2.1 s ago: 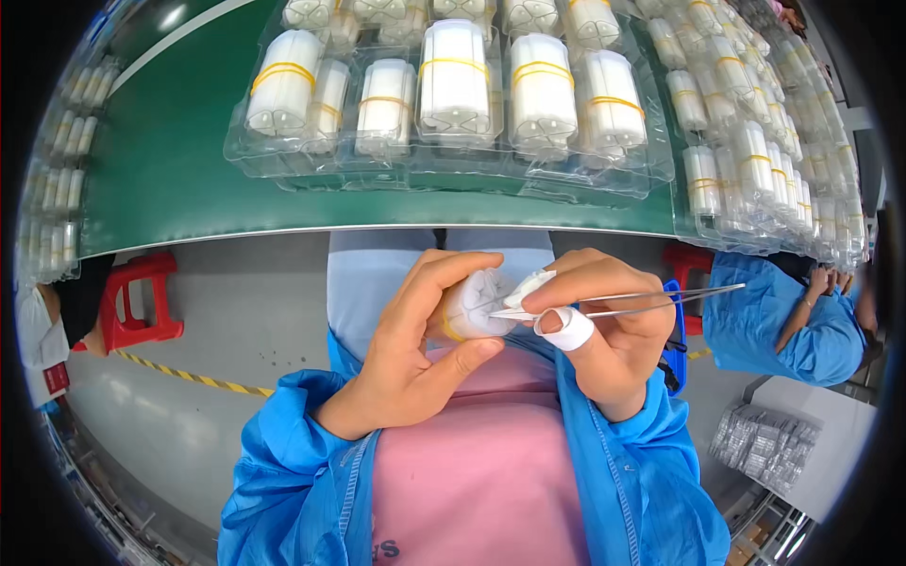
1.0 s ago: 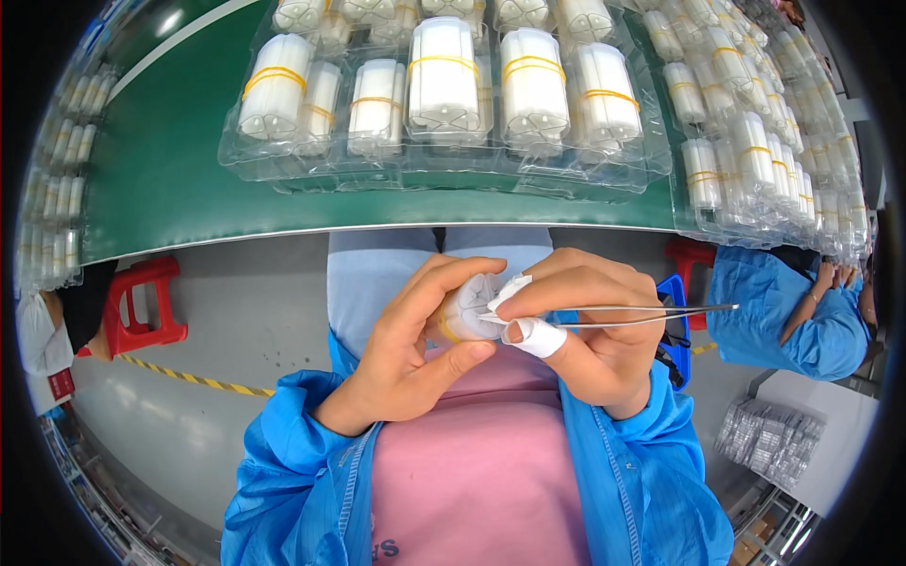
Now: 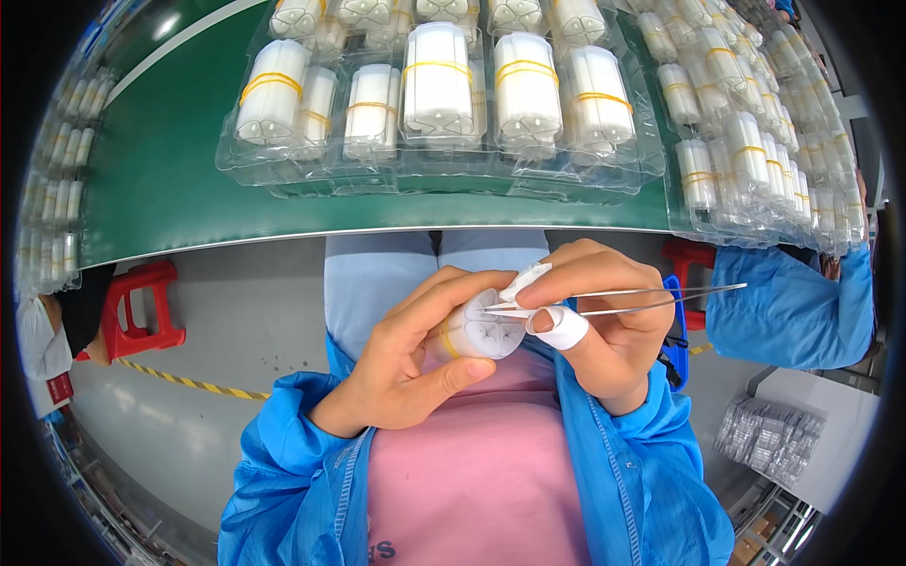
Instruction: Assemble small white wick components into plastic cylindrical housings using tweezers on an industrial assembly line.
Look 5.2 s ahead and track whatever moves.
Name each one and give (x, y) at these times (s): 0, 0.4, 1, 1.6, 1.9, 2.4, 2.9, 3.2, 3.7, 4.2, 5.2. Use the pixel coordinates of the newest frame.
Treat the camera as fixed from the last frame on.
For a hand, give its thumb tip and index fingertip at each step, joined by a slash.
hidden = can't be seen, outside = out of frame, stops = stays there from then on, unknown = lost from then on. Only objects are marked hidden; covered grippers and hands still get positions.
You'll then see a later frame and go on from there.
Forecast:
metal tweezers with white tips: (614, 300) (613, 298) (611, 279) (611, 318) (604, 310) (603, 306) (600, 312) (600, 310) (600, 314) (590, 332) (605, 301)
white rubber-banded bundle of housings: (478, 327) (478, 326) (473, 318) (465, 307) (468, 308) (470, 308) (469, 303) (467, 303) (467, 302) (462, 299) (472, 317)
left hand: (497, 368)/(508, 276) (498, 369)/(507, 277) (488, 359)/(496, 271) (494, 347)/(483, 267) (483, 337)/(481, 266) (481, 338)/(478, 265) (477, 335)/(477, 260) (479, 335)/(478, 259) (480, 334)/(476, 260) (476, 330)/(475, 259) (490, 349)/(496, 275)
right hand: (530, 318)/(526, 294) (524, 312)/(523, 296) (530, 301)/(526, 280) (516, 327)/(521, 295) (514, 317)/(515, 288) (515, 312)/(519, 287) (508, 314)/(512, 289) (508, 315)/(515, 295) (506, 318)/(509, 294) (484, 320)/(487, 297) (517, 306)/(510, 280)

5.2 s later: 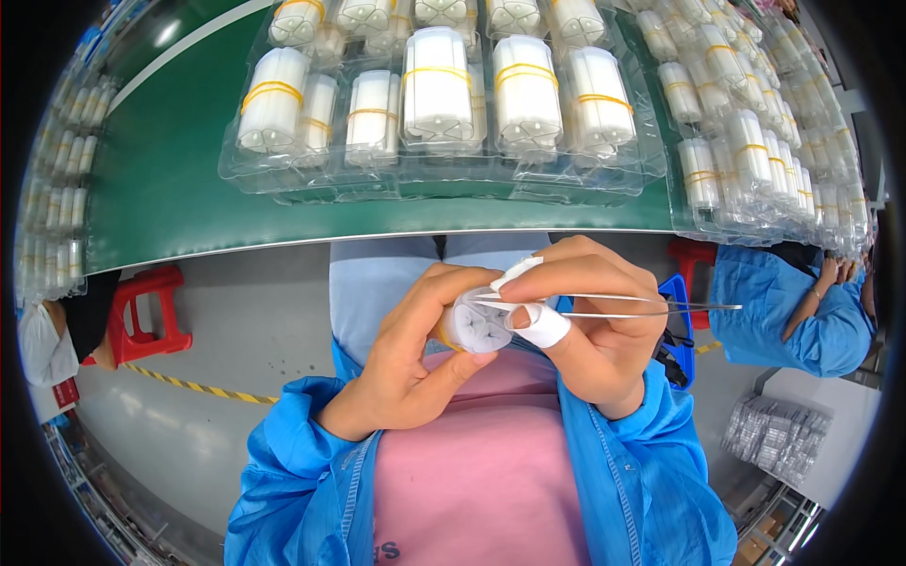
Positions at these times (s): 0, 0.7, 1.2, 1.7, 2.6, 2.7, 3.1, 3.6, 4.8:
metal tweezers with white tips: (606, 304) (606, 301) (606, 302) (612, 284) (623, 285) (628, 281) (607, 289) (568, 277) (548, 237)
white rubber-banded bundle of housings: (474, 321) (474, 318) (474, 318) (473, 322) (473, 325) (472, 325) (476, 333) (448, 335) (341, 304)
left hand: (492, 353)/(497, 280) (492, 352)/(492, 280) (493, 353)/(490, 278) (487, 351)/(493, 286) (494, 382)/(489, 277) (492, 382)/(489, 280) (494, 384)/(496, 278) (463, 394)/(468, 283) (382, 329)/(336, 255)
right hand: (518, 311)/(511, 285) (523, 303)/(516, 283) (522, 305)/(515, 286) (523, 302)/(516, 285) (553, 306)/(549, 271) (561, 298)/(557, 265) (519, 311)/(518, 267) (489, 295)/(477, 252) (515, 319)/(519, 189)

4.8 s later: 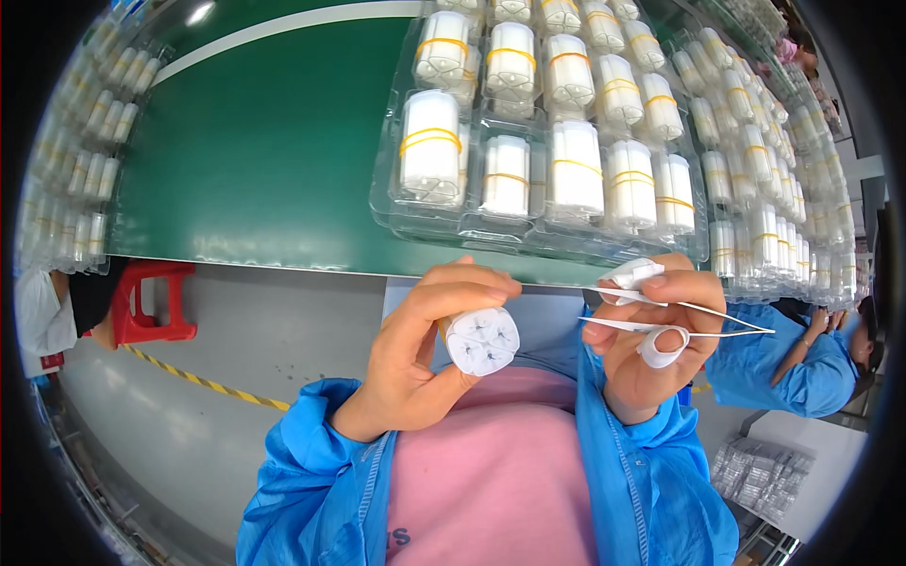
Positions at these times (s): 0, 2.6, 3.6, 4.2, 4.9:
metal tweezers with white tips: (677, 317) (741, 244) (724, 234) (724, 254) (720, 249)
white rubber-banded bundle of housings: (478, 340) (561, 329) (541, 339) (541, 48) (520, 113)
left hand: (501, 361)/(494, 302) (583, 351)/(580, 295) (583, 382)/(554, 280) (559, 58)/(528, 15) (589, 194)/(593, 132)
right hand: (668, 361)/(651, 280) (729, 217)/(733, 202) (709, 212)/(719, 197) (699, 228)/(707, 216) (700, 224)/(713, 208)

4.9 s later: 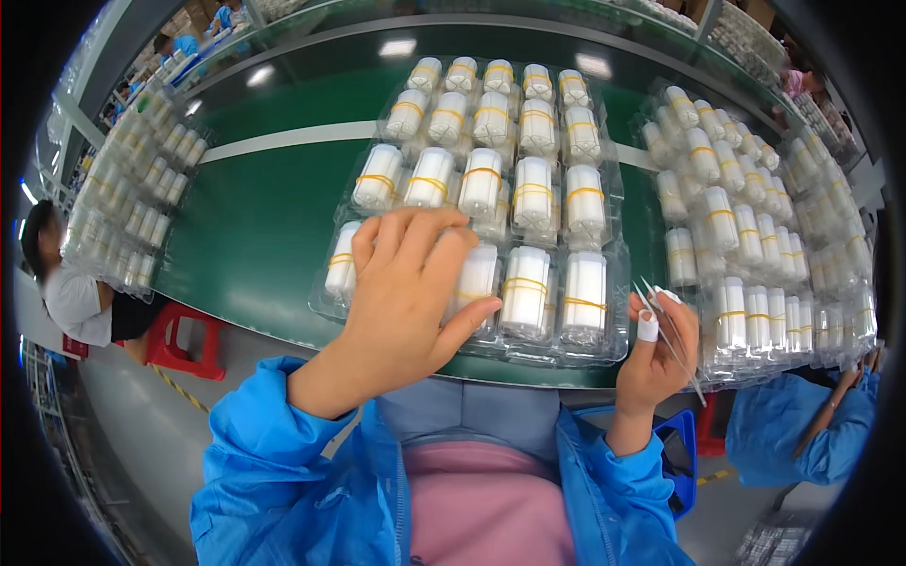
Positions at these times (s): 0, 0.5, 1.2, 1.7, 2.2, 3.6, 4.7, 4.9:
metal tweezers with white tips: (670, 337) (643, 412) (524, 434) (524, 429) (523, 432) (521, 435) (525, 439) (524, 457)
white rubber-banded bundle of housings: (411, 237) (406, 274) stops
white rubber-banded bundle of housings: (474, 283) (443, 404) (455, 418) (453, 417) hidden (451, 418) stops
left hand: (480, 299)/(470, 246) (462, 433)/(443, 351) (475, 437)/(472, 391) (472, 436)/(468, 390) unknown
right hand: (645, 313)/(659, 294) (625, 409)/(629, 378) (468, 433)/(477, 411) (472, 429)/(480, 410) (468, 430)/(479, 411) (462, 429)/(468, 415) stops

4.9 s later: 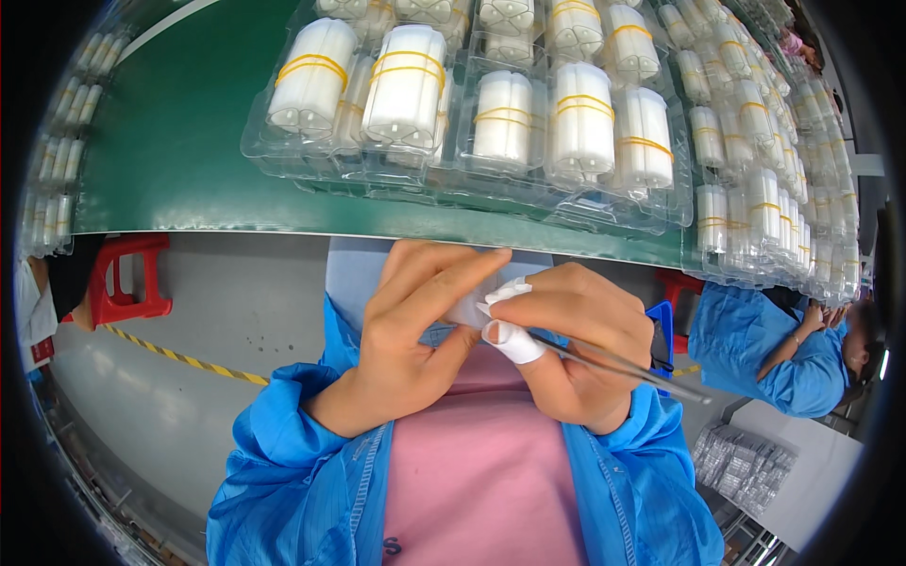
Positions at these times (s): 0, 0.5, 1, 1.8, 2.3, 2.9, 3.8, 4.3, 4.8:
metal tweezers with white tips: (597, 361) (615, 328) (617, 326) (617, 325) (620, 319) (620, 331) (626, 338) (626, 320) (623, 343)
white rubber-banded bundle of housings: (469, 303) (478, 328) (480, 328) (478, 324) (480, 325) (482, 326) (477, 322) (478, 311) (483, 312)
left hand: (480, 322)/(502, 257) (501, 369)/(515, 278) stops
right hand: (498, 326)/(503, 306) (528, 335)/(539, 309) (529, 321)/(538, 303) (532, 319)/(539, 302) (534, 316)/(543, 300) (531, 325)/(539, 309) (539, 335)/(547, 308) (541, 324)/(555, 295) (539, 338)/(553, 312)

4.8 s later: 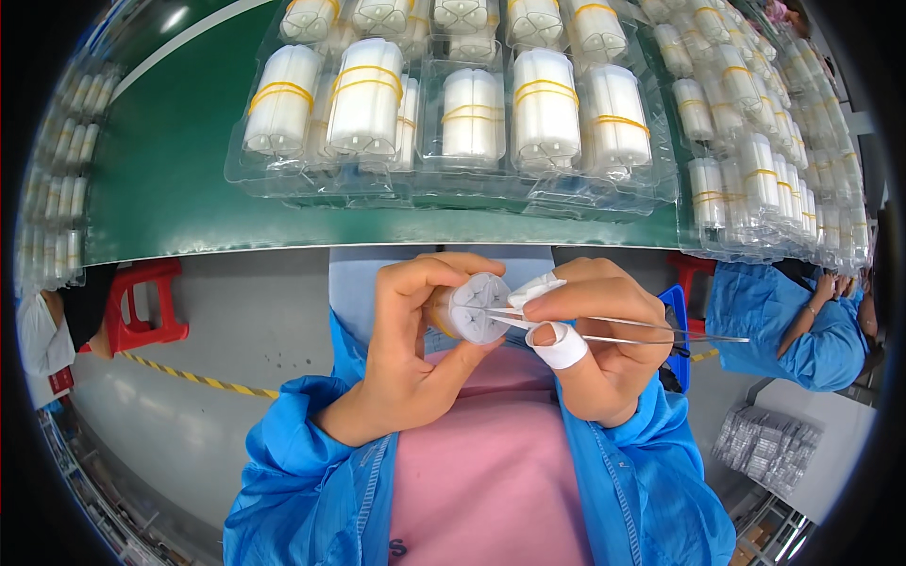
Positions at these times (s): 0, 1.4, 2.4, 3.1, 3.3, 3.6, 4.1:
metal tweezers with white tips: (609, 330) (602, 327) (615, 295) (619, 320) stops
white rubber-banded bundle of housings: (470, 308) (469, 310) (479, 317) (480, 321) (479, 317) (485, 334) (487, 345)
left hand: (497, 338)/(463, 275) (493, 332)/(463, 279) (489, 337)/(470, 288) (495, 366)/(483, 277) (493, 367)/(491, 273) (474, 372)/(508, 279) (456, 366)/(513, 289)
right hand: (522, 330)/(533, 303) (504, 336)/(513, 311) (522, 326)/(524, 307) (527, 332)/(531, 304) (527, 332)/(532, 307) (532, 340)/(536, 309) (529, 340)/(530, 310)

